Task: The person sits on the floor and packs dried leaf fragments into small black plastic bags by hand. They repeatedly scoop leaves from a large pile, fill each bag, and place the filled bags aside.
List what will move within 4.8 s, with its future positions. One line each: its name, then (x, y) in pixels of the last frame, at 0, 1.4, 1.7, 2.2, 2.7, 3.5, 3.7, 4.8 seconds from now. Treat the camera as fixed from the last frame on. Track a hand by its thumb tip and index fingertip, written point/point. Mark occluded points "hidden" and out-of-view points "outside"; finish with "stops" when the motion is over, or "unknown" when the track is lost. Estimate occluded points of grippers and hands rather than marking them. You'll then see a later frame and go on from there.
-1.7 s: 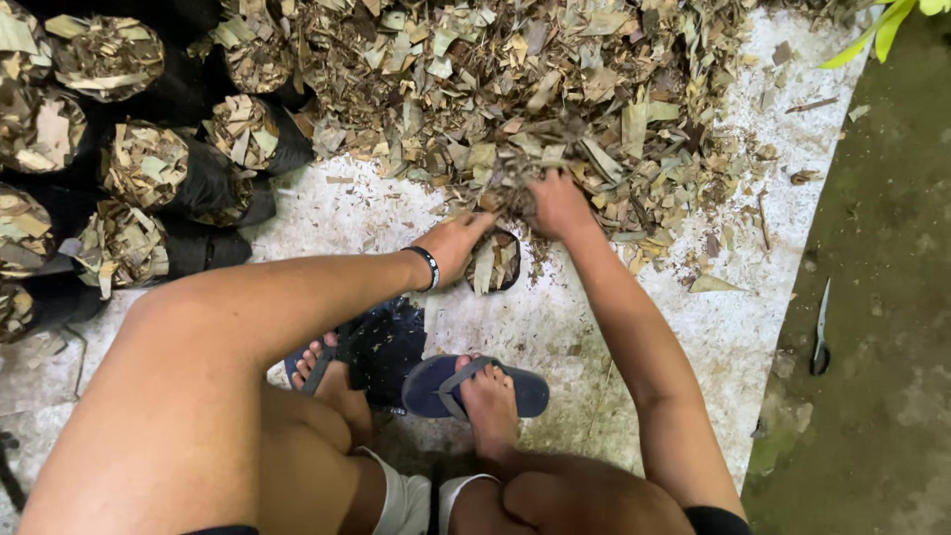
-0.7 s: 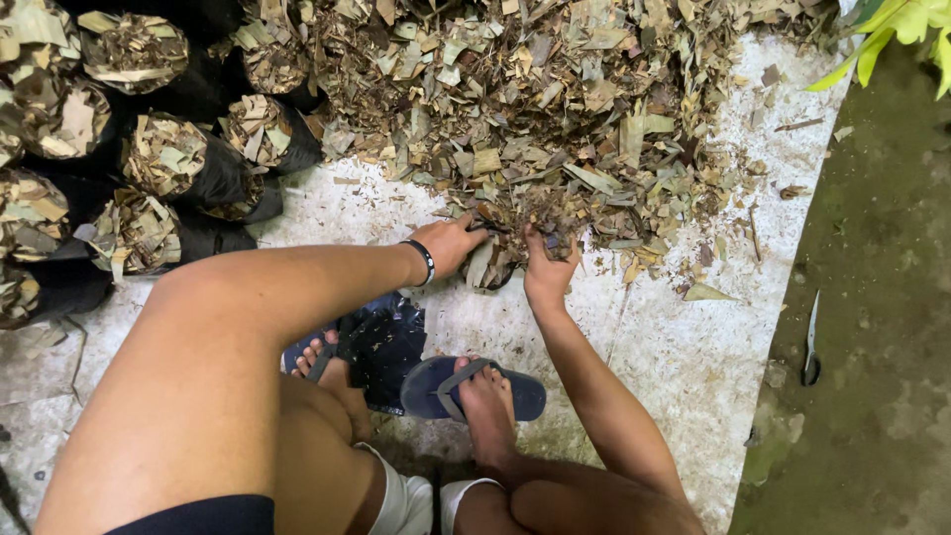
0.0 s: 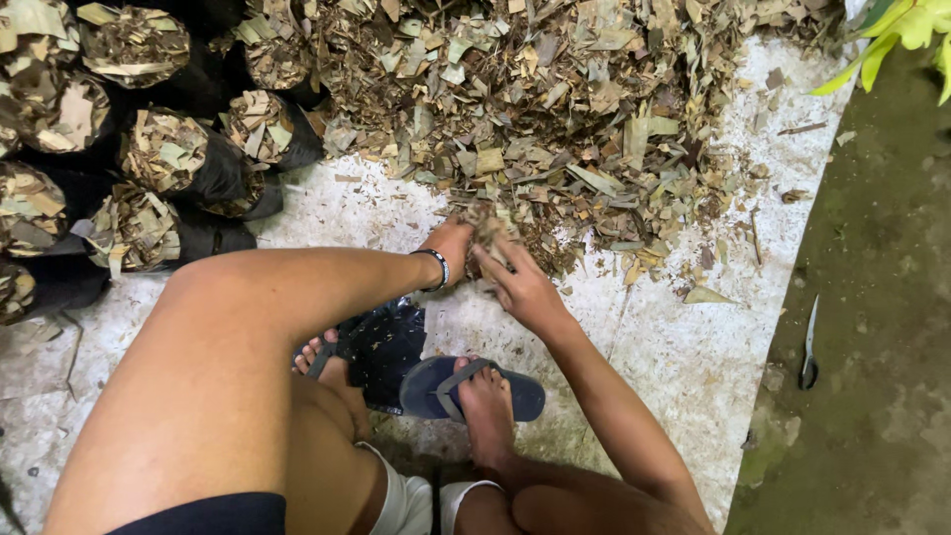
small black plastic bag of dried leaves: (487, 260) (486, 265) (487, 252) (481, 258) (478, 253) (472, 258) stops
handful of dried leaf fragments: (496, 238) (483, 258) hidden hidden hidden hidden hidden hidden
left hand: (461, 260)/(473, 236) (461, 262)/(490, 224) (469, 257)/(493, 225) (465, 250)/(494, 219) (479, 275)/(501, 233) (457, 261)/(447, 260) (452, 258)/(445, 254) (448, 276)/(462, 267)
right hand: (499, 287)/(474, 250) (483, 288)/(471, 254) (490, 278)/(492, 268) (481, 277)/(476, 246) (468, 281)/(473, 254) (482, 276)/(471, 248) (474, 273)/(467, 259) (471, 279)/(462, 256)

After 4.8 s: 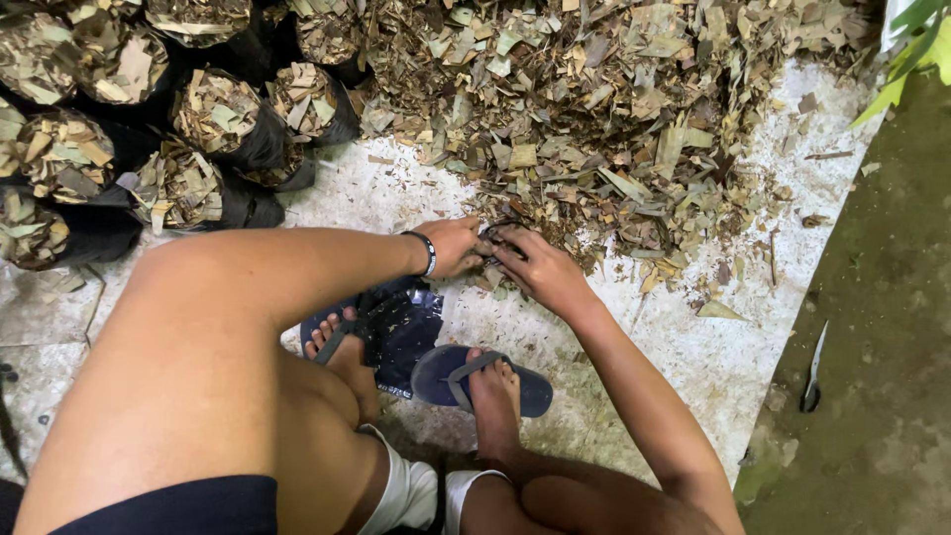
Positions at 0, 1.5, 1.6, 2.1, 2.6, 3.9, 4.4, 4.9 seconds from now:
small black plastic bag of dried leaves: (496, 250) (494, 241) (498, 244) (492, 249) (493, 255) (491, 247) (503, 256) (522, 273)
left hand: (475, 266)/(488, 259) (485, 245)/(470, 240) (488, 235)/(473, 232) (478, 271)/(459, 263) (488, 255)/(469, 263) (480, 253)/(476, 244) (490, 235)/(480, 217) (491, 302)/(526, 280)
right hand: (500, 270)/(494, 247) (495, 246)/(501, 243) (505, 238)/(500, 232) (512, 258)/(503, 226) (506, 271)/(494, 240) (502, 280)/(491, 240) (526, 251)/(521, 229) (532, 275)/(527, 281)

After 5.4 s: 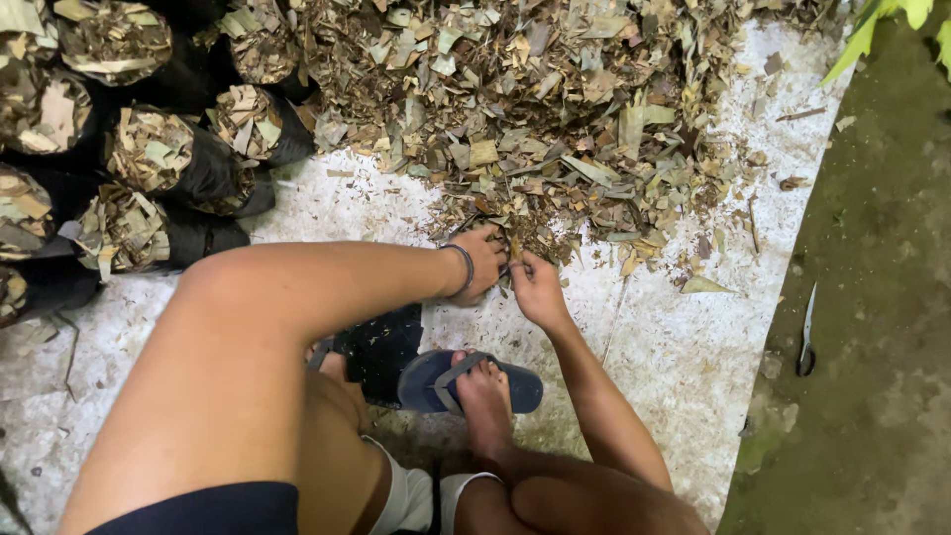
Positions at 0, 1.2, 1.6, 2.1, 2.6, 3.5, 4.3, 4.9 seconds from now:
small black plastic bag of dried leaves: (504, 265) (489, 248) (495, 261) (495, 263) (498, 263) (495, 268) (495, 266) (496, 278)
left hand: (480, 299)/(489, 271) (481, 223)/(474, 211) (490, 234)/(490, 228) (499, 244)/(491, 223) (500, 242)/(495, 224) (488, 250)/(493, 236) (481, 245)/(466, 230) (496, 250)/(493, 238)
right hand: (512, 263)/(509, 270) (513, 252)/(512, 230) (516, 243)/(507, 231) (517, 243)/(510, 229) (508, 245)/(510, 239) (504, 250)/(513, 238) (510, 248)/(505, 233) (502, 254)/(497, 241)

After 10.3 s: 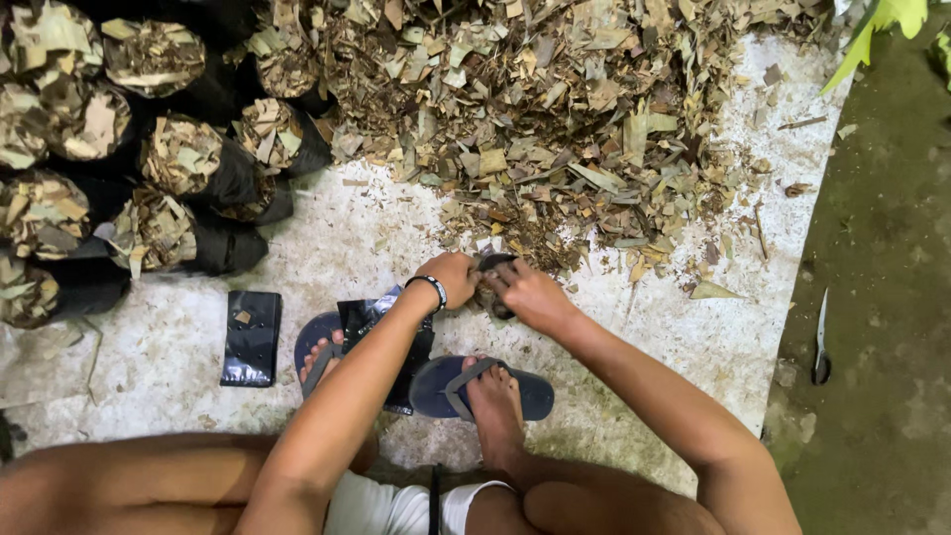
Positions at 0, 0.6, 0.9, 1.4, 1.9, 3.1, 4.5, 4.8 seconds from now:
small black plastic bag of dried leaves: (495, 285) (507, 279) (509, 277) (506, 272) (507, 266) (496, 282) (504, 269) (495, 274)
handful of dried leaf fragments: hidden hidden (564, 257) (524, 212) (511, 218) (503, 266) hidden hidden
left hand: (480, 278)/(476, 278) (488, 261)/(482, 239) (489, 252)/(482, 230) (484, 271)/(492, 249) (485, 273)/(497, 236) (478, 277)/(495, 241) (491, 275)/(513, 242) (469, 236)/(465, 229)
right hand: (510, 291)/(491, 271) (538, 270)/(511, 250) (553, 281)/(584, 252) (523, 248)/(510, 196) (526, 234)/(499, 212) (519, 297)/(495, 276) (507, 285)/(498, 271) (509, 289)/(505, 265)

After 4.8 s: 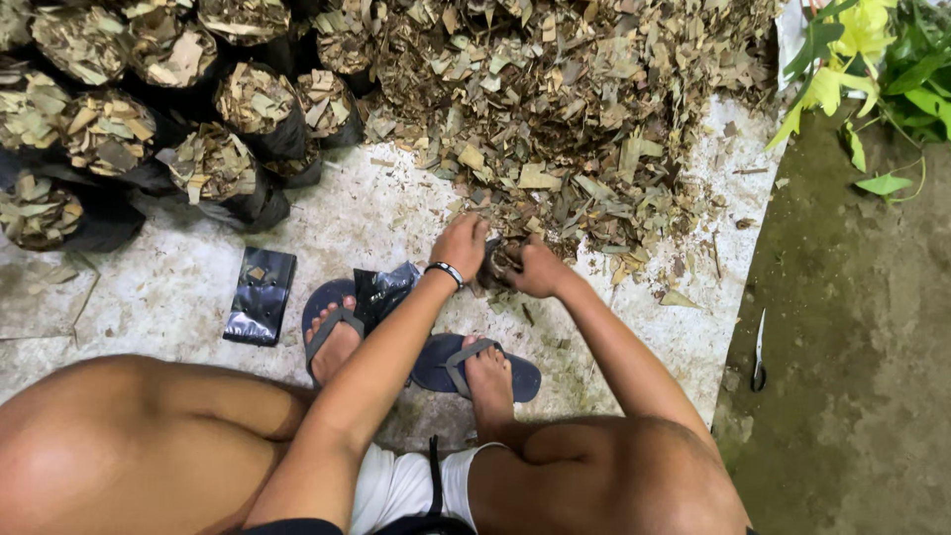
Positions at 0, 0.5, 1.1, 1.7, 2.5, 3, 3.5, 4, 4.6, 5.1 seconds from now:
left hand: (482, 223)/(477, 219) (503, 282)/(486, 293) (489, 280)/(473, 273) (488, 269)/(467, 265) (486, 257)/(475, 256) (480, 250)/(471, 255) (494, 268)/(480, 268) (488, 268)/(483, 270) (481, 240)/(470, 249) (484, 261)/(481, 261)
right hand: (510, 276)/(507, 257) (517, 268)/(502, 251) (495, 276)/(501, 256) (519, 262)/(515, 230) (527, 277)/(489, 254) (505, 265)/(501, 259) (504, 282)/(492, 248) (500, 275)/(500, 259) (517, 264)/(495, 243) (497, 282)/(494, 255)

